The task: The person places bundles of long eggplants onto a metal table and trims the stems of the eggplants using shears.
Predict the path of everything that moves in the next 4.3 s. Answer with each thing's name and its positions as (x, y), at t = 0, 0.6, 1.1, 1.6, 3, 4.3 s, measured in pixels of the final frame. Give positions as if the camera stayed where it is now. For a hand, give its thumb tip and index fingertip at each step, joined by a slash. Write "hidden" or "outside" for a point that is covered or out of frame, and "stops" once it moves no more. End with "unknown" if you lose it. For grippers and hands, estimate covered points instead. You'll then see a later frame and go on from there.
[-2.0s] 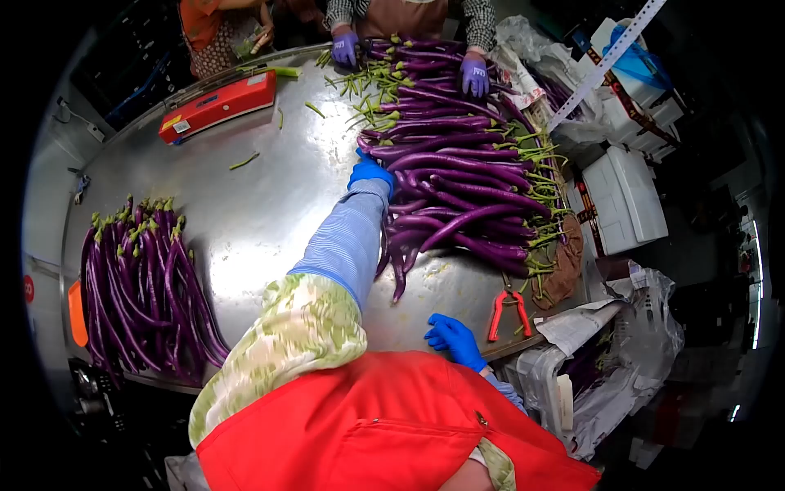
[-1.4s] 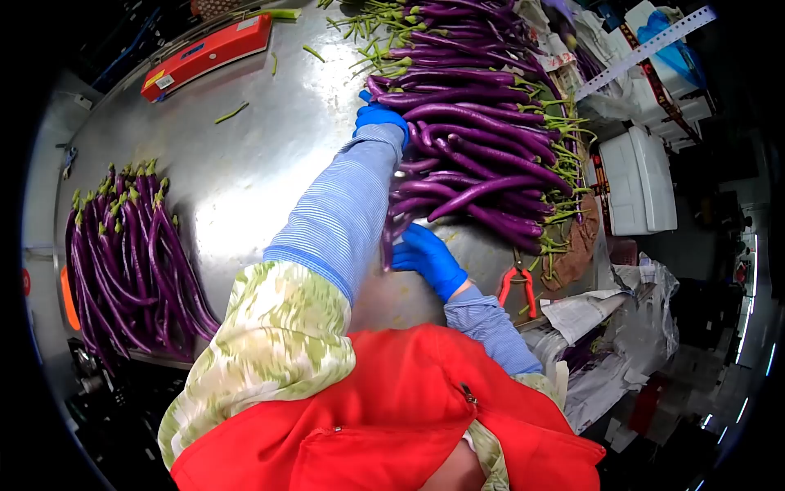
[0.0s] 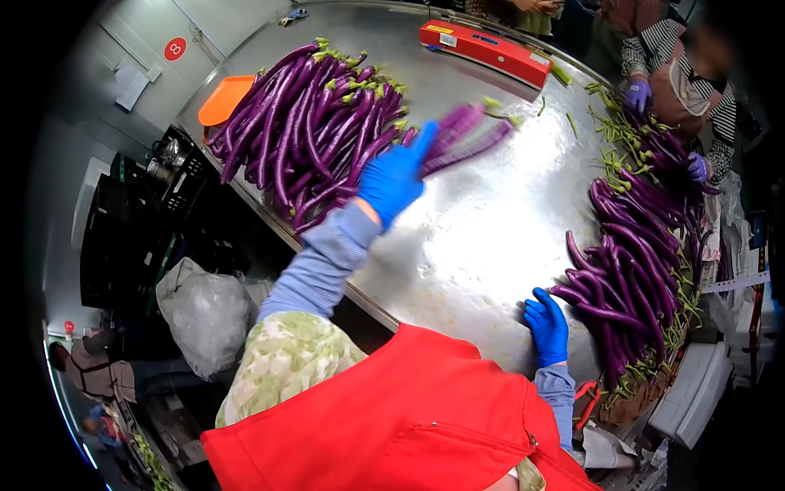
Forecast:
small bunch of trimmed eggplants: (423, 153) (398, 182) (430, 216) stops
large bundle of long eggplants: hidden (565, 490) (565, 490) (565, 490) (569, 468) (564, 479)
left hand: (414, 179)/(428, 123) (424, 149)/(426, 112) (570, 409)/(590, 408) outside (601, 484)/(611, 461) (588, 488)/(592, 470)
right hand: (552, 302)/(538, 292) (534, 378)/(537, 360) outside outside (589, 490)/(586, 484) outside/(586, 489)

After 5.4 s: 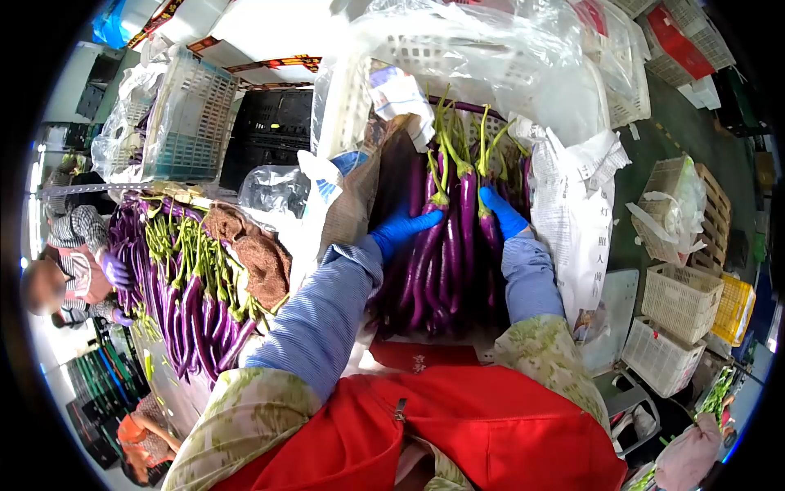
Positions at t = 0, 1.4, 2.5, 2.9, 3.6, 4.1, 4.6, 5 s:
large bundle of long eggplants: (448, 239) hidden (232, 378) (228, 378) (234, 364) (246, 382) (237, 364) (238, 363)

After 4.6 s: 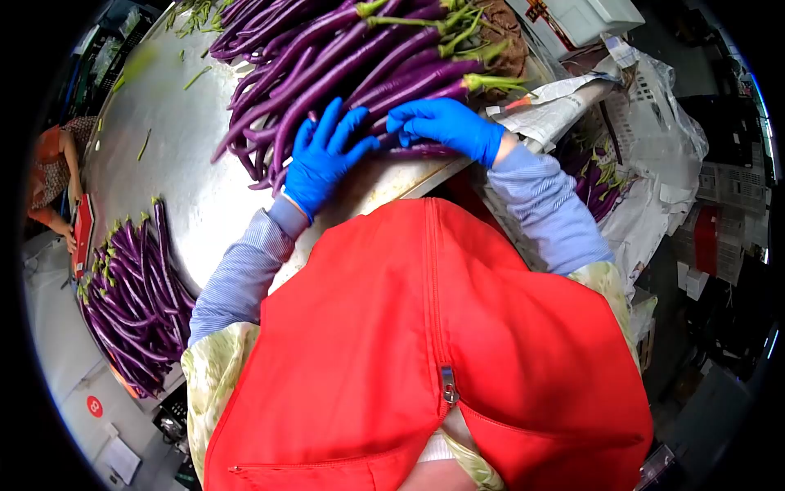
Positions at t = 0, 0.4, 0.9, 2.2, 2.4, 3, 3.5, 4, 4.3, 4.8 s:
bundle of long eggplants: (586, 178) (586, 178) (586, 178) (543, 158) (543, 166) (540, 161) (537, 160) (546, 161) (546, 164) (592, 180)
left hand: (352, 154)/(375, 136) (250, 160)/(235, 140) (420, 185)/(430, 163) (569, 146)/(554, 110) (570, 151)/(553, 116) (565, 151)/(559, 115) (566, 153)/(556, 120) (587, 149)/(575, 137) (581, 154)/(570, 147) (642, 173)/(635, 155)
right hand: (404, 128)/(391, 123) (435, 158)/(423, 143) (451, 140)/(441, 120) (572, 149)/(556, 165) (579, 158)/(559, 170) (575, 162)/(555, 167) (572, 166)/(552, 166) (594, 170)/(567, 160) (605, 171)/(572, 166) (651, 185)/(627, 168)

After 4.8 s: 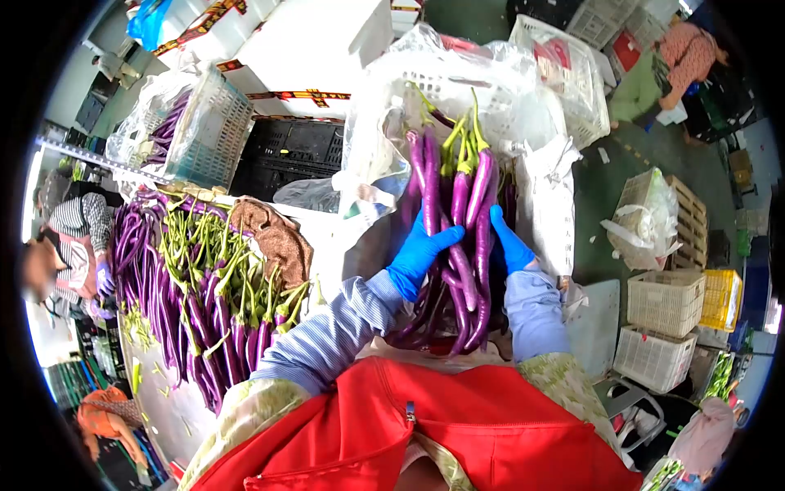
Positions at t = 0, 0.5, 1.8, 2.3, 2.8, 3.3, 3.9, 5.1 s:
bundle of long eggplants: (456, 239) (508, 196) (173, 353) (215, 342) stops
hook-tipped eggplant: hidden hidden (233, 450) (233, 450) (233, 450) (243, 449) (166, 464) (175, 351)
left hand: (460, 230)/(450, 202) (475, 281)/(470, 172) (153, 421)/(141, 383) (163, 380)/(147, 346) (181, 467)/(173, 460) (232, 439)/(238, 433) (174, 487)/(163, 473) (230, 390)/(193, 374)
right hand: (498, 204)/(467, 206) (569, 201)/(517, 175) (162, 415)/(167, 413) (202, 388)/(220, 392) (219, 401)/(238, 406) (235, 406)/(240, 402) (228, 401)/(235, 405) (390, 266)/(381, 264)

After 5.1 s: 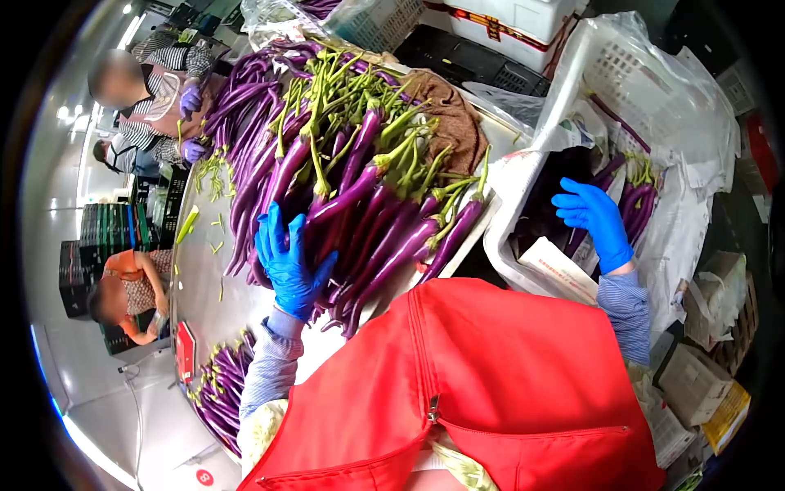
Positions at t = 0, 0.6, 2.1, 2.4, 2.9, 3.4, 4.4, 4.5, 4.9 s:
bundle of long eggplants: (313, 203) (302, 193) (319, 209) (322, 209) (335, 184) (316, 228) (320, 230) (308, 229) (308, 229)
hook-tipped eggplant: (285, 178) (285, 178) (285, 178) (285, 178) (295, 202) (290, 215) (279, 240) stops
brown cloth: (446, 119) (446, 119) (483, 115) (467, 110) (479, 121) stops
left hand: (333, 251)/(301, 212) (245, 196)/(211, 178) (239, 173)/(246, 161) (234, 189)/(235, 176) (265, 185)/(240, 171) (251, 235)/(239, 222) (254, 211)/(239, 196) (234, 230)/(214, 215) (445, 258)/(434, 218)
right hand: (581, 187)/(566, 184) (553, 95)/(532, 88) (504, 121)/(506, 119) (445, 158)/(437, 134) (412, 121)/(409, 123) (317, 185)/(331, 137) (369, 175)/(372, 141) (409, 180)/(418, 171) (465, 217)/(452, 209)

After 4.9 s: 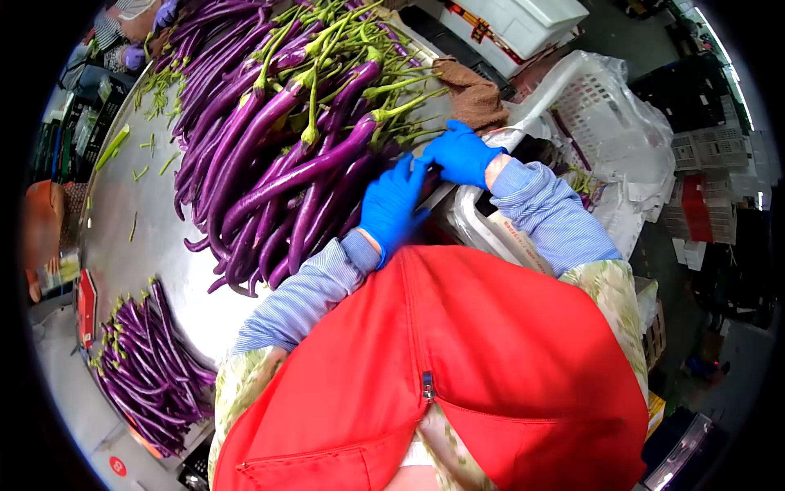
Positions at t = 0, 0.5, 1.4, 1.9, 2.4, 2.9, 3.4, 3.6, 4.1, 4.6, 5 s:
red-handled shears: hidden hidden (529, 149) (504, 135) (382, 120) outside outside outside (308, 5) stops
left hand: (425, 202)/(428, 159) (402, 182)/(412, 142) (400, 182)/(403, 149) (433, 169)/(409, 110) (406, 124)/(438, 95) (213, 32)/(212, 23) (249, 39)/(252, 43) (257, 37)/(253, 35) (263, 40)/(261, 46) (258, 36)/(257, 34) (269, 41)/(264, 35)
right hand: (442, 172)/(430, 162) (433, 192)/(436, 191) (568, 129)/(566, 123) (495, 142)/(480, 144) (468, 130)/(356, 147) outside outside/(291, 8) outside/(290, 2) (302, 9)/(313, 19) (292, 15)/(301, 23) (298, 9)/(306, 15)

